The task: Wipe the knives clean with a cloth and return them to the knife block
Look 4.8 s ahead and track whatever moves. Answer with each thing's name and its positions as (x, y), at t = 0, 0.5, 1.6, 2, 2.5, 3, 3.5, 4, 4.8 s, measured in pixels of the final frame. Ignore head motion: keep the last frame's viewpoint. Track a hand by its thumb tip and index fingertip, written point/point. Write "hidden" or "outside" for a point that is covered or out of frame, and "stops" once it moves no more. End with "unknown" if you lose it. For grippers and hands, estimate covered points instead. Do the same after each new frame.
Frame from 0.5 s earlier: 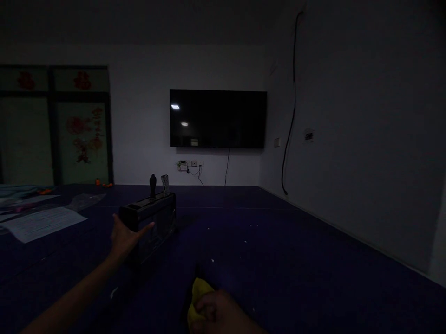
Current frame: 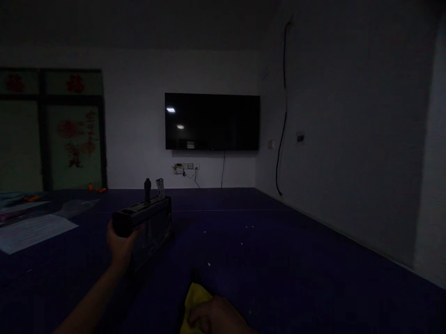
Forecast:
black knife block: (144, 235) (164, 226) (203, 234) (211, 226) (272, 221) (278, 227) (284, 232) (283, 232) (279, 232)
yellow and grey cloth: (196, 306) (195, 299) (202, 309) (202, 309) (202, 309) (202, 309) (202, 309) (202, 309) (207, 318)
black-handled knife: (148, 190) (167, 177) (204, 172) (207, 173) (268, 173) (275, 181) (282, 189) (278, 190) (275, 189)
left hand: (143, 224)/(116, 217) (159, 212)/(137, 205) (179, 221)/(173, 203) (186, 219)/(173, 202) (186, 224)/(182, 219) (187, 234)/(192, 239) (185, 252)/(187, 246) (179, 259)/(188, 244) (188, 250)/(192, 251)
right hand: outside/(187, 330) (197, 330)/(195, 325) (225, 223)/(229, 204) (230, 218)/(244, 189) (279, 213)/(307, 197) unknown

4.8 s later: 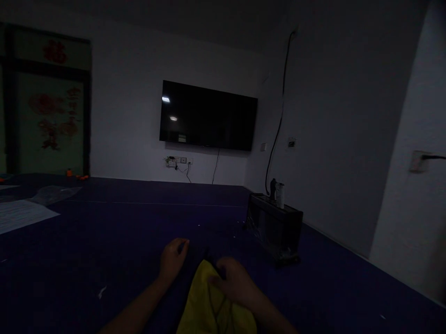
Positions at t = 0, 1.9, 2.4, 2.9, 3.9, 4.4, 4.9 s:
yellow and grey cloth: (211, 302) (301, 279) stops

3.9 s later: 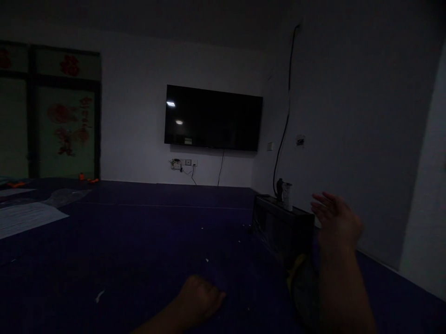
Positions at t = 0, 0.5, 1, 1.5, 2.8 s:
black knife block: (282, 230) (282, 230) (281, 230) (281, 230) (277, 216)
black-handled knife: (279, 189) (279, 189) (279, 190) (280, 190) (278, 177)
left hand: (224, 296)/(213, 304) (222, 296)/(211, 304) (221, 294)/(212, 302) (221, 293)/(213, 300) (220, 288)/(216, 294)
right hand: (334, 197)/(322, 197) (284, 208)/(322, 207) (279, 213)/(316, 215) (281, 214)/(312, 214) (281, 205)/(308, 201)

